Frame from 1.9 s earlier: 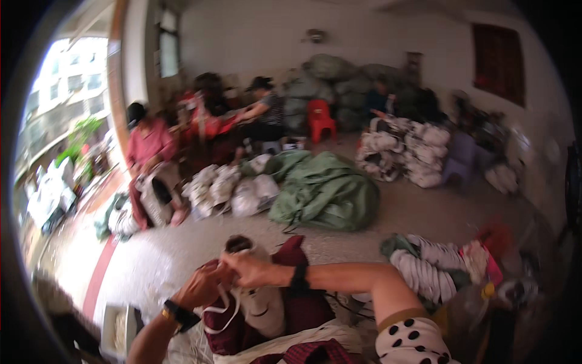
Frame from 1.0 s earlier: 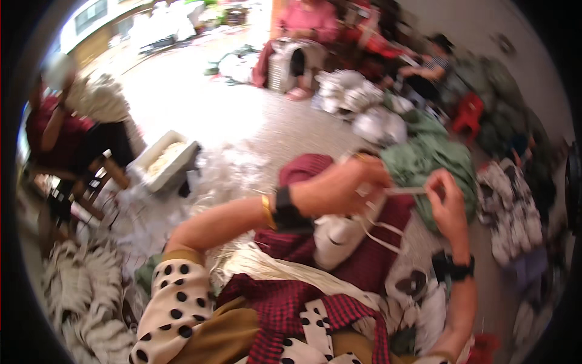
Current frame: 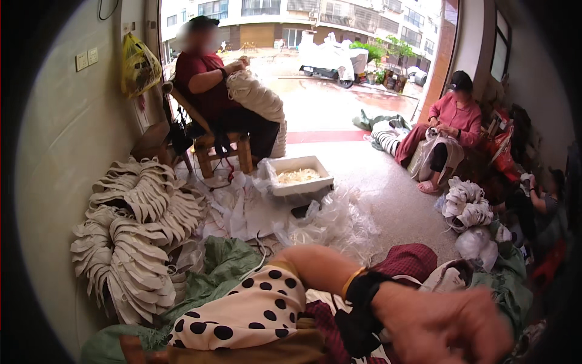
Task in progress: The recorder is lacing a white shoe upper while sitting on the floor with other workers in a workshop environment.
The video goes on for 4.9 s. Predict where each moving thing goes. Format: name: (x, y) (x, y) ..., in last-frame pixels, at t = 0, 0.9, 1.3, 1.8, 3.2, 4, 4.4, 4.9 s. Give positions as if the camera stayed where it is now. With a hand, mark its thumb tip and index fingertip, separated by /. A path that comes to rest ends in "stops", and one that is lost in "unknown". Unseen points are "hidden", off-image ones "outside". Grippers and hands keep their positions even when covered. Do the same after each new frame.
white shoe upper: (447, 278) (447, 278) (447, 278) (447, 278) (447, 278) (427, 303) (424, 304) (428, 300)
flat white shoelace: (424, 294) (417, 300) (418, 301) (427, 300) (411, 292) (432, 302) (430, 303) (429, 295)
right hand: (454, 314)/(458, 314) (447, 314)/(452, 311) (446, 313)/(451, 311) (451, 313)/(456, 310) (447, 308)/(451, 305) (459, 315)/(461, 311) (438, 304)/(451, 285) (443, 304)/(452, 293)

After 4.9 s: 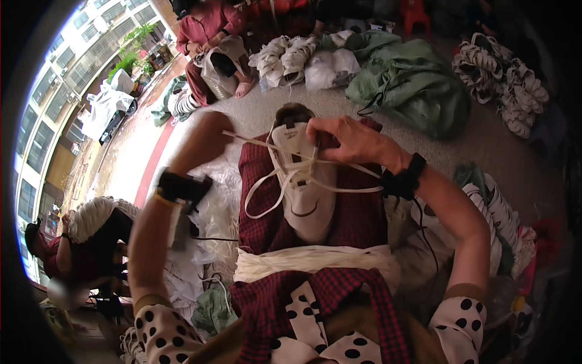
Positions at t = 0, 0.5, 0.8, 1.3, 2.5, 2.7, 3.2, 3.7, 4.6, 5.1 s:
flat white shoelace: (296, 170) (293, 171) (293, 172) (286, 175) (310, 163) (294, 170) (300, 175) (300, 176) (298, 175) (287, 171)
left hand: (223, 139)/(221, 138) (209, 160)/(206, 144) (261, 156)/(259, 156) (250, 159)/(251, 159) (290, 140)/(288, 131) (295, 149)/(291, 139) (291, 142)/(299, 133) (289, 163)/(294, 138) (287, 152)/(269, 132) (237, 172)/(232, 172)
right hand: (321, 156)/(315, 139) (336, 147)/(326, 137) (312, 137)/(306, 135) (282, 154)/(281, 151) (394, 95)/(385, 95) (306, 134)/(301, 130) (311, 150)/(312, 149) (307, 155)/(311, 147) (311, 154)/(310, 147) (303, 146)/(307, 143)

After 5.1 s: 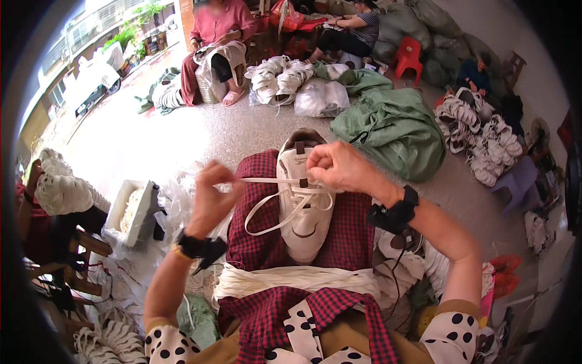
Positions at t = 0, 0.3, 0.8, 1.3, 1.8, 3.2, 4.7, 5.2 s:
flat white shoelace: (291, 192) (284, 191) (294, 191) (307, 203) (309, 201) (292, 194) (300, 195) (302, 193)
left hand: (238, 183)/(233, 181) (157, 190)/(153, 193) (201, 170)/(195, 164) (294, 184)/(297, 180) (297, 188)/(302, 182) (284, 185)/(279, 184) (290, 186)/(288, 184) (295, 186)/(293, 181)
right hand: (312, 171)/(314, 169) (315, 163)/(309, 166) (328, 182)/(331, 178) (328, 199)/(331, 201) (325, 215)/(330, 208) (296, 165)/(295, 154) (309, 185)/(298, 145) (313, 182)/(302, 149)

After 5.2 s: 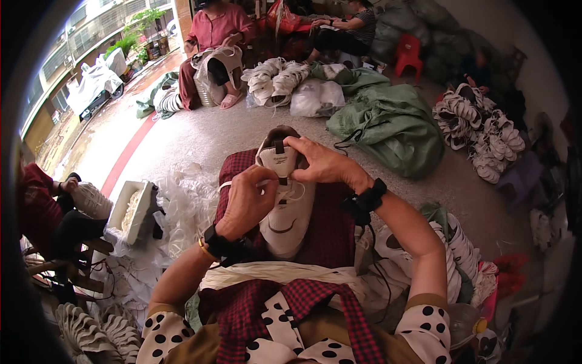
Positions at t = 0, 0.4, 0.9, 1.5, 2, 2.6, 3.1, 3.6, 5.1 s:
flat white shoelace: (284, 189) (286, 189) (289, 184) (292, 189) (313, 176) (293, 184) (287, 185) (281, 184) (298, 181)
left hand: (276, 182)/(275, 178) (279, 181)/(277, 178) (276, 180)/(274, 176) (271, 167)/(275, 165) (264, 163)/(267, 150) (277, 196)/(269, 169) (269, 180)/(261, 174) (231, 174)/(232, 167) (283, 204)/(267, 191)
right hand: (295, 178)/(286, 146) (300, 178)/(294, 153) (316, 166)/(313, 153) (307, 176)/(315, 175) (424, 158)/(429, 167) (308, 174)/(317, 182) (298, 156)/(303, 148) (306, 167)/(307, 153) (352, 156)/(348, 149)

